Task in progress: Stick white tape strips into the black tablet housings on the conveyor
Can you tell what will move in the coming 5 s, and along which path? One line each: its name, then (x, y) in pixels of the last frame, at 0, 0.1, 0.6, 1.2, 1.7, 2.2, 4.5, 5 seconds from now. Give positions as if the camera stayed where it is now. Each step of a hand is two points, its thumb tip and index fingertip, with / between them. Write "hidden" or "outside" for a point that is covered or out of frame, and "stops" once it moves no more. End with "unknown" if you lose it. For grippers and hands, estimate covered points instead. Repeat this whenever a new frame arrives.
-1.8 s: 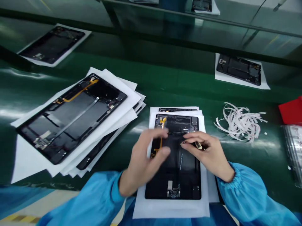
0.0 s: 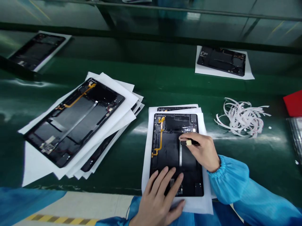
black tablet housing on white sheet: (222, 61) (222, 61) (222, 61) (222, 61) (222, 61) (222, 61) (198, 60) (168, 151)
black tweezers with cream tape band: (188, 143) (188, 142) (187, 140) (184, 140) (190, 139) (202, 140) (221, 133) (217, 136)
left hand: (185, 197)/(183, 177) (184, 196)/(183, 177) (184, 196)/(183, 177) (184, 195)/(184, 177) (187, 193)/(182, 162) (159, 144)/(159, 141) (184, 67)/(185, 70) unknown
right hand: (186, 139)/(178, 139) (187, 139)/(179, 139) (190, 140)/(179, 137) (189, 140)/(178, 136) (189, 133)/(183, 127) (199, 135)/(196, 130) (215, 129)/(208, 126) (200, 134)/(195, 128)

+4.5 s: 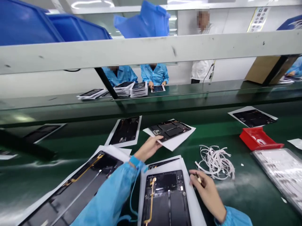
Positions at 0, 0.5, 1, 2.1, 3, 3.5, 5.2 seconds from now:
black tablet housing on white sheet: (170, 129) (156, 213) (162, 218) stops
black tweezers with cream tape band: (199, 179) (195, 183) (205, 173) (198, 191) (195, 189) (199, 191) outside
right hand: (191, 176)/(189, 175) (180, 184)/(179, 179) (197, 170)/(193, 176) (187, 189)/(185, 189) (183, 188)/(182, 188) (187, 189)/(185, 189) outside

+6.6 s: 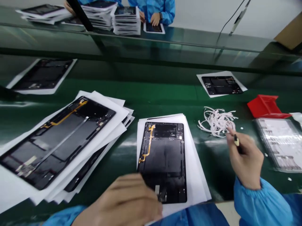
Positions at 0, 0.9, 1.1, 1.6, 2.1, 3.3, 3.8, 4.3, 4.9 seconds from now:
black tweezers with cream tape band: (235, 139) (174, 146) (173, 144) (170, 145) (169, 145) (169, 144) (169, 144) (169, 144) (174, 183)
left hand: (157, 217)/(164, 214) (165, 206)/(168, 192) (163, 200)/(167, 191) (164, 201)/(169, 192) (166, 205)/(166, 192) (169, 201)/(166, 189) (171, 209)/(167, 186) (167, 168)/(169, 148) (133, 164)/(133, 164)
right hand: (228, 140)/(227, 129) (169, 146)/(166, 144) (168, 143)/(167, 144) (170, 144)/(165, 145) (170, 144)/(165, 145) (172, 142)/(166, 143) (172, 143)/(166, 144) (172, 142)/(169, 138) (168, 173)/(165, 163)

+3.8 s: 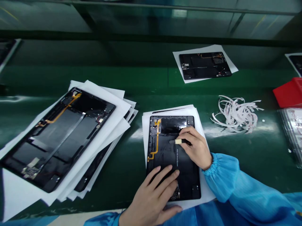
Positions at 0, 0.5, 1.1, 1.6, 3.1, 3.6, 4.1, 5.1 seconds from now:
black tablet housing on white sheet: (173, 156) (173, 156) (173, 156) (175, 160) (95, 48) stops
black tablet housing on white sheet: (205, 65) (205, 65) (205, 65) (205, 65) (179, 62) (174, 148) (179, 160) (179, 160)
black tweezers with cream tape band: (178, 141) (178, 141) (187, 184) (202, 157) (203, 153) (215, 136) (227, 135) (220, 137)
left hand: (184, 208)/(178, 183) (178, 166)/(179, 145) (141, 161)/(141, 161) (152, 171)/(151, 155) (159, 51)/(159, 54) (171, 168)/(168, 153) unknown
right hand: (182, 139)/(176, 141) (182, 138)/(178, 135) (179, 173)/(175, 161) (199, 149)/(195, 136) (201, 146)/(193, 143) (205, 133)/(196, 132) (217, 135)/(207, 135) (204, 133)/(204, 135)

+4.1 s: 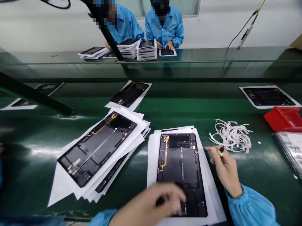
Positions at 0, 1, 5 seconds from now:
right hand: (211, 150)/(205, 152) (202, 150)/(202, 151) (279, 180)/(278, 167)

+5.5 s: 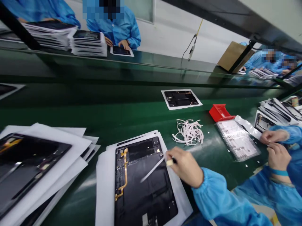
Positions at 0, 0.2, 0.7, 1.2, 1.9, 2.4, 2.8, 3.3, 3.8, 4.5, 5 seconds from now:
black tweezers with cream tape band: (170, 162) (200, 138) (169, 174) (156, 162) (151, 162) (151, 162) (151, 162) (151, 162) (150, 163) (156, 157) (156, 158)
white tape backing strip: (153, 169) (190, 134) hidden hidden hidden hidden hidden hidden hidden hidden hidden
right hand: (172, 156)/(168, 158) (196, 138)/(191, 135) (164, 167)/(154, 156) (148, 165)/(145, 164) (150, 160)/(144, 164) (150, 160)/(144, 163) (150, 160)/(144, 163) (151, 160)/(144, 163) (151, 160)/(144, 163) (151, 154)/(148, 151) (151, 153)/(148, 152)

